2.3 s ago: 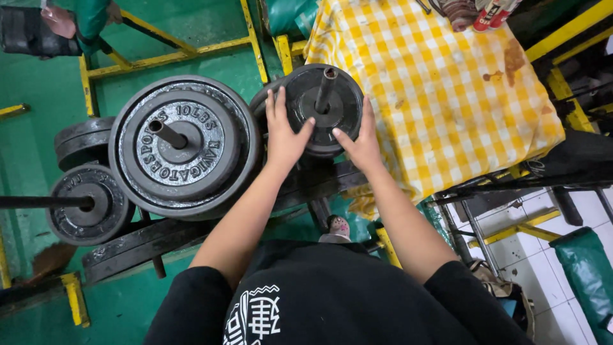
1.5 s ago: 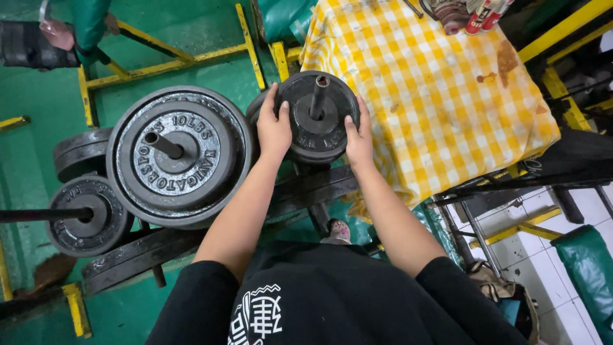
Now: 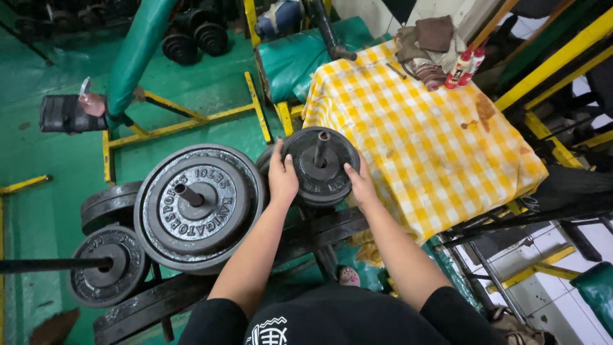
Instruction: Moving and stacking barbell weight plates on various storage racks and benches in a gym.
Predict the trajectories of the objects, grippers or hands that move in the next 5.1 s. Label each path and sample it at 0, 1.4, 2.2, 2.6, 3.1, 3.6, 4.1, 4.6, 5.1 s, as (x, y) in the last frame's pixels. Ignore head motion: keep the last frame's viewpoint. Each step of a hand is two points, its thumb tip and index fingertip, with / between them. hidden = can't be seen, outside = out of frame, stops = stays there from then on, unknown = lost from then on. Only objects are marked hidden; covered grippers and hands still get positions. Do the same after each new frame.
black weight plate: (320, 163) (355, 127) outside outside outside outside (58, 285) (75, 285) (14, 316)
left hand: (289, 156)/(278, 140) (287, 117)/(277, 94) outside outside outside (3, 303)/(3, 293) (60, 288)/(56, 283) (77, 291)/(71, 287) (65, 312)/(40, 312)
right hand: (346, 165)/(354, 149) (380, 109)/(391, 86) (84, 260)/(67, 225) outside (5, 246)/outside (82, 245)/(77, 227) (123, 240)/(119, 227) (137, 242)/(131, 228) (108, 297)/(99, 264)

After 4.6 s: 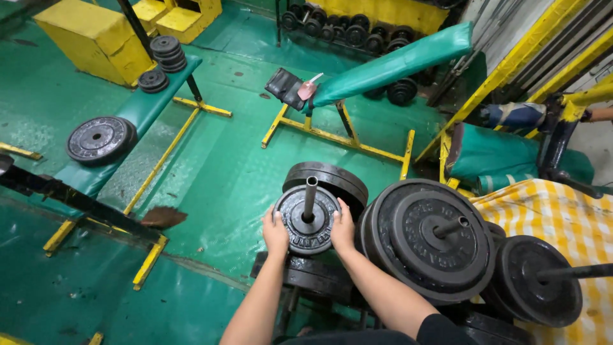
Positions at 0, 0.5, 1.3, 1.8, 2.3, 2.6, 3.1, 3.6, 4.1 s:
black weight plate: (307, 218) (320, 230) stops
black weight plate: (540, 279) (540, 279) (540, 279) (540, 279) (521, 275) (517, 271) (515, 270) stops
left hand: (278, 213)/(272, 206) (295, 234)/(281, 220) (536, 317)/(536, 290) (511, 281)/(523, 258) (508, 272)/(506, 242) (506, 269)/(502, 238) (504, 270)/(499, 238) (503, 271)/(491, 231) (502, 266)/(487, 229)
right hand: (336, 211)/(339, 198) (324, 246)/(336, 219) outside/(582, 331) (540, 294)/(571, 290) (558, 298)/(577, 287) (555, 294)/(572, 283) (549, 292)/(566, 281) (548, 292)/(564, 280) (545, 292)/(554, 282)

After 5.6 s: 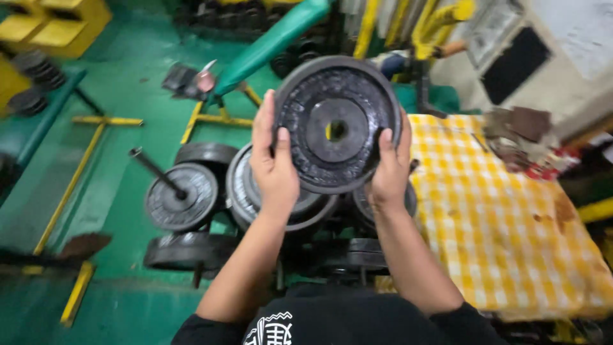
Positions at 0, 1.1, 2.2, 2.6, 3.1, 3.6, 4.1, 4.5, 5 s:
black weight plate: (335, 127) (129, 156) (190, 187) (195, 190) (171, 191) stops
left hand: (283, 130)/(270, 97) (88, 168)/(68, 149) (162, 196)/(155, 182) (166, 199)/(157, 184) (177, 200)/(166, 186) (291, 213)/(280, 184) (379, 227)/(379, 186) (382, 208)/(370, 172) (373, 188)/(357, 169)
right hand: (387, 129)/(397, 105) (169, 144)/(173, 124) (216, 175)/(218, 163) (223, 181)/(226, 166) (193, 195)/(196, 169) (275, 211)/(276, 178) (377, 220)/(402, 193) (389, 211)/(414, 191) (404, 210)/(419, 203)

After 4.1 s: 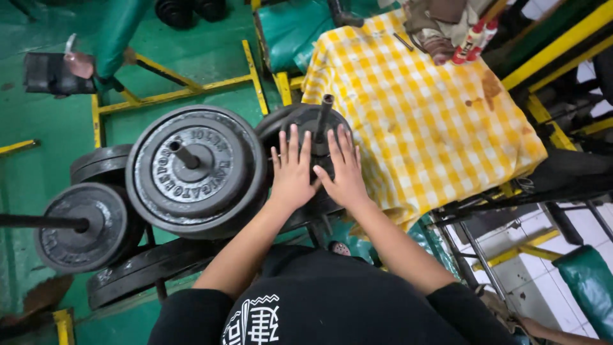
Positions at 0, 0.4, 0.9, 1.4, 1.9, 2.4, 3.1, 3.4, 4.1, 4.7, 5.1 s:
black weight plate: (317, 140) (317, 140) (320, 141) (315, 139) (316, 105) (281, 110) outside outside outside (29, 235) (36, 236)
left hand: (319, 173)/(305, 132) (317, 150)/(292, 118) (301, 132)/(279, 117) (284, 126)/(277, 118) (273, 95)/(267, 82) (199, 103)/(182, 67) outside outside outside outside (4, 258)/outside
right hand: (315, 169)/(330, 132) (325, 151)/(342, 122) (338, 144)/(349, 130) (343, 138)/(352, 126) (354, 103)/(361, 84) (347, 100)/(362, 50) outside outside (3, 219)/outside (71, 206)/(55, 191) (65, 217)/(48, 205)

